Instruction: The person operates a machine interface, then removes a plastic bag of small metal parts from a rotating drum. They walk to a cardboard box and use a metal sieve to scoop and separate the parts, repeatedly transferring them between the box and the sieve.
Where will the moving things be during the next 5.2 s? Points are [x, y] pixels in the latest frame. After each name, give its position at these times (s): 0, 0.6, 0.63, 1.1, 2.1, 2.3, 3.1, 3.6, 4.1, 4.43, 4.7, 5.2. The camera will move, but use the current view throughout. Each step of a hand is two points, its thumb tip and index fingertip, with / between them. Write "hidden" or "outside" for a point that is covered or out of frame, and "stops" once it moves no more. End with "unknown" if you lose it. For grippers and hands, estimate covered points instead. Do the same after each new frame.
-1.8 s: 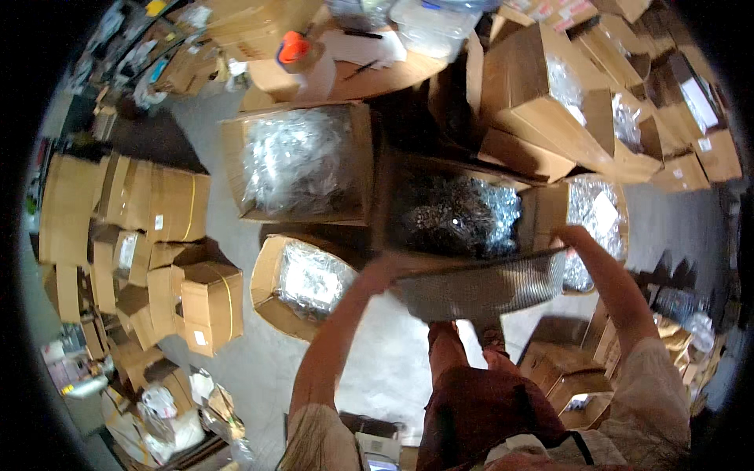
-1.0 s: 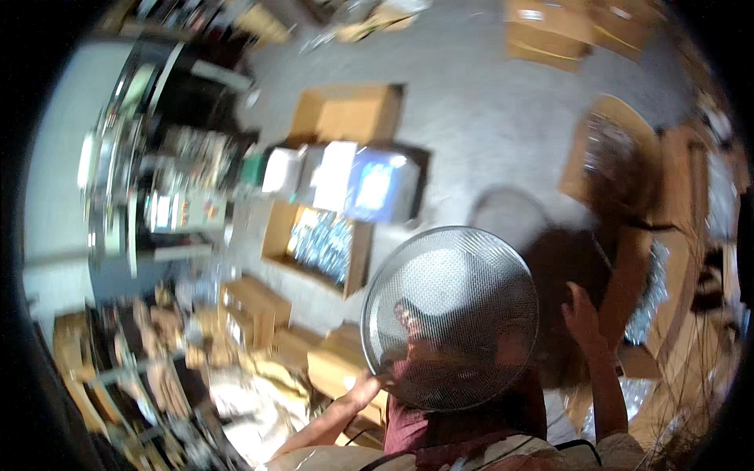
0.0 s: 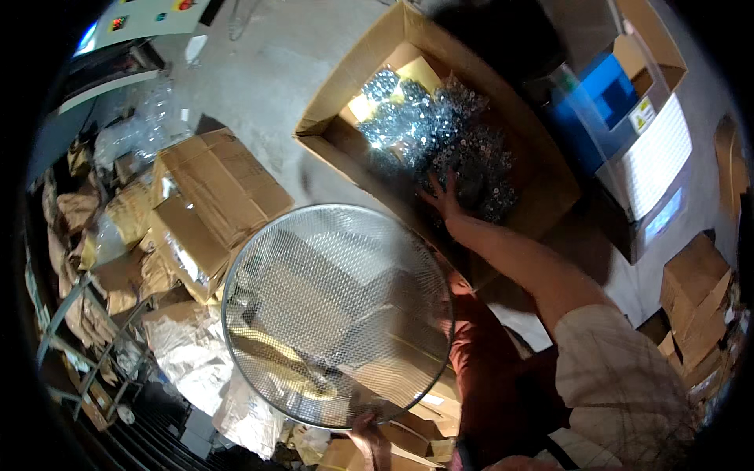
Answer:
round metal mesh sieve: [337, 316] [344, 306] [346, 305] [377, 285] [374, 278] [377, 280] [375, 281] [375, 277] [376, 274] [380, 267] [377, 274] [379, 275]
handful of bagged metal parts: [469, 188] [474, 187] [481, 191] [388, 281] [391, 272] [380, 264] hidden hidden hidden hidden hidden hidden
handful of bagged metal parts: hidden hidden hidden hidden [478, 256] [411, 299] [401, 287] hidden hidden hidden hidden hidden
handful of bagged metal parts: hidden hidden hidden hidden hidden hidden [514, 208] [400, 291] hidden hidden hidden hidden
handful of bagged metal parts: hidden hidden hidden hidden hidden hidden hidden [454, 207] [462, 207] [469, 270] [408, 292] hidden
left hand: [366, 417]/[363, 405] [344, 401]/[331, 388] [343, 401]/[329, 387] [340, 356]/[330, 333] [348, 334]/[345, 320] [345, 336]/[343, 322] [347, 330]/[347, 321] [346, 324]/[347, 317] [345, 324]/[343, 317] [346, 318]/[344, 315] stops
right hand: [450, 208]/[421, 200] [471, 205]/[474, 185] [476, 215]/[481, 192] [435, 204]/[425, 175] [489, 284]/[469, 259] [466, 252]/[437, 205] [505, 222]/[508, 178] [467, 239]/[447, 218] [472, 229]/[469, 205] [464, 318]/[461, 277] [455, 250]/[448, 204] [494, 211]/[489, 186]

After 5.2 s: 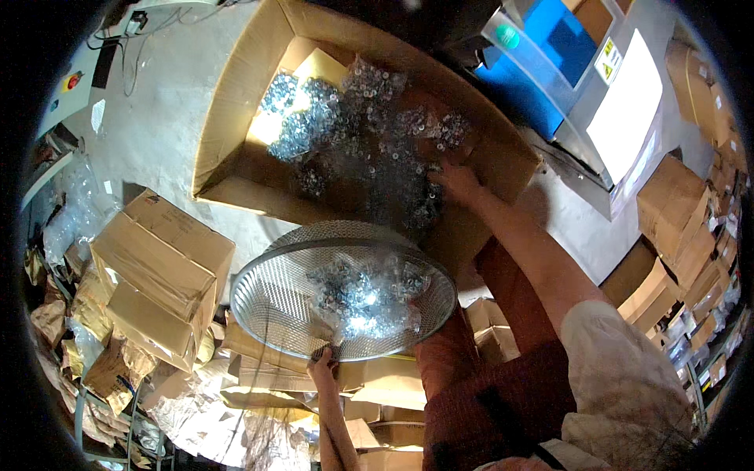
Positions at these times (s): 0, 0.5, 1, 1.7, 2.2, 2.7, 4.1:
round metal mesh sieve: [344, 294] [342, 289] [347, 287] [340, 284] [339, 288] [340, 284] [631, 364]
handful of bagged metal parts: [426, 186] [408, 351] hidden hidden hidden hidden hidden
handful of bagged metal parts: hidden hidden [395, 173] [431, 298] [361, 296] hidden hidden
handful of bagged metal parts: hidden hidden hidden hidden [402, 199] [445, 189] hidden
left hand: [327, 347]/[326, 345] [327, 347]/[324, 345] [328, 342]/[324, 340] [325, 337]/[322, 334] [325, 336]/[323, 334] [324, 334]/[321, 330] [585, 411]/[579, 405]
right hand: [445, 191]/[432, 165] [441, 343]/[410, 312] [412, 206]/[379, 182] [466, 329]/[436, 262] [400, 218]/[394, 191] [453, 208]/[444, 188] [636, 363]/[637, 358]

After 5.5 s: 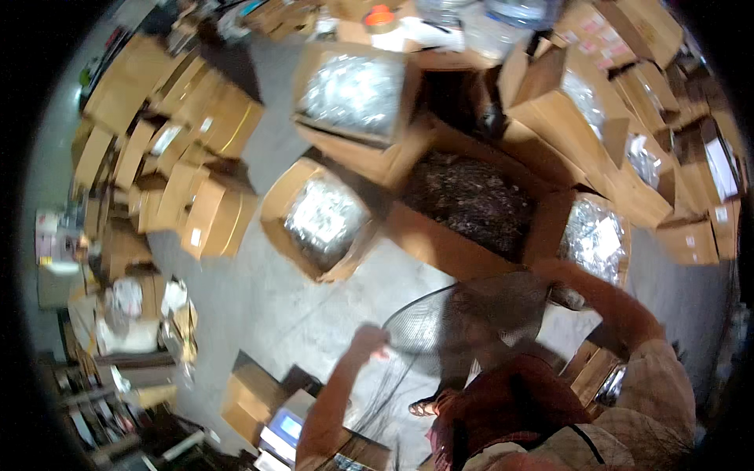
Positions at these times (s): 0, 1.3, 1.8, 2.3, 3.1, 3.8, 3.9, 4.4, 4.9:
round metal mesh sieve: [469, 314] outside outside outside outside stops
handful of bagged metal parts: hidden hidden [357, 453] [353, 449] [396, 469] [403, 460] [404, 460] hidden hidden
handful of bagged metal parts: hidden hidden hidden [329, 443] [331, 445] [332, 446] [326, 457] outside hidden
left hand: [387, 343]/[386, 340] outside outside outside outside outside outside outside outside
right hand: [534, 285]/[540, 277] [385, 458]/[381, 460] [360, 449]/[353, 452] [354, 449]/[350, 449] outside [334, 444]/[330, 443] [329, 455]/[326, 453] [343, 464]/[333, 467] [345, 434]/[340, 433]

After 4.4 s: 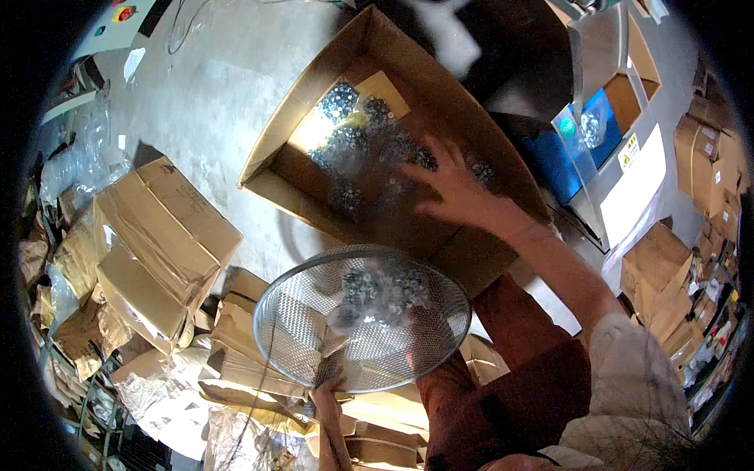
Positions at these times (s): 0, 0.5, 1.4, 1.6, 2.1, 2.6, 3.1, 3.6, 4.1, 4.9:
round metal mesh sieve: [362, 319] [364, 315] [363, 312] [367, 307] [369, 307] [378, 299] [377, 298] [373, 291] [377, 287] [380, 282]
clear bag of metal parts: hidden hidden hidden hidden [396, 192] [439, 185] [410, 331] [418, 372] [399, 372] [396, 349]
handful of bagged metal parts: hidden [448, 174] [389, 299] hidden hidden hidden hidden hidden hidden hidden
clear bag of metal parts: hidden hidden [441, 169] [464, 193] [378, 292] hidden hidden hidden hidden hidden
left hand: [336, 383]/[336, 378] [335, 377]/[335, 368] [338, 374]/[335, 360] [338, 371]/[337, 362] [342, 369]/[336, 356] [344, 360]/[340, 350] [346, 357]/[341, 345] [342, 361]/[339, 348] [346, 354]/[342, 343] [349, 350]/[345, 340]
right hand: [425, 202]/[399, 162] [460, 173]/[453, 152] [467, 187]/[451, 168] [466, 203]/[461, 176] [408, 225]/[394, 177] [441, 192]/[427, 170] [448, 341]/[434, 299] [412, 369]/[390, 343] [396, 364]/[384, 343] [385, 349]/[388, 309]

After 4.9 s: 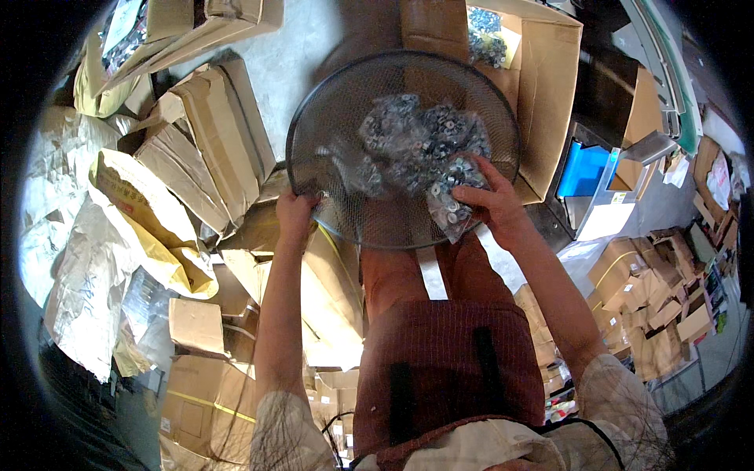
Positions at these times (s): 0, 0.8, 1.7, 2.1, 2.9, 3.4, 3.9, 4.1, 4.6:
clear bag of metal parts: [455, 198] [456, 182] [471, 198] [451, 195] [459, 197] [462, 193] [469, 186] stops
right hand: [462, 187]/[462, 160] [488, 182]/[484, 167] [481, 174]/[476, 170] [472, 187]/[456, 170] [458, 206]/[454, 177] [477, 175]/[467, 167] [483, 170]/[471, 167] [480, 170]/[464, 174] [485, 168]/[475, 165]

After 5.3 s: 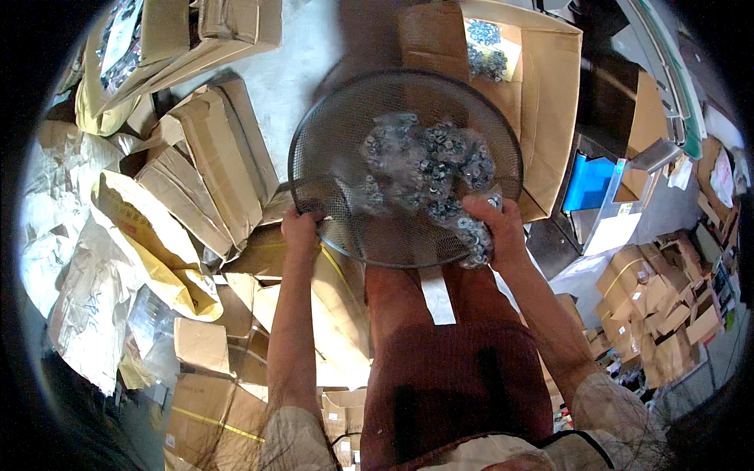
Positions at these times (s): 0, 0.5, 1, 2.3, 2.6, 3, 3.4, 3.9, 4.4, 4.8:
clear bag of metal parts: [471, 228] [434, 197] [436, 196] [458, 184] [487, 190] [510, 183] [492, 202] [490, 189] [483, 193] [485, 231]
right hand: [472, 201]/[469, 207] [422, 198]/[436, 187] [440, 160]/[439, 184] [481, 138]/[464, 149] [518, 123]/[503, 154] [526, 102]/[536, 143] [512, 144]/[446, 141] [493, 148]/[469, 155] [490, 152]/[453, 156] [495, 265]/[444, 189]

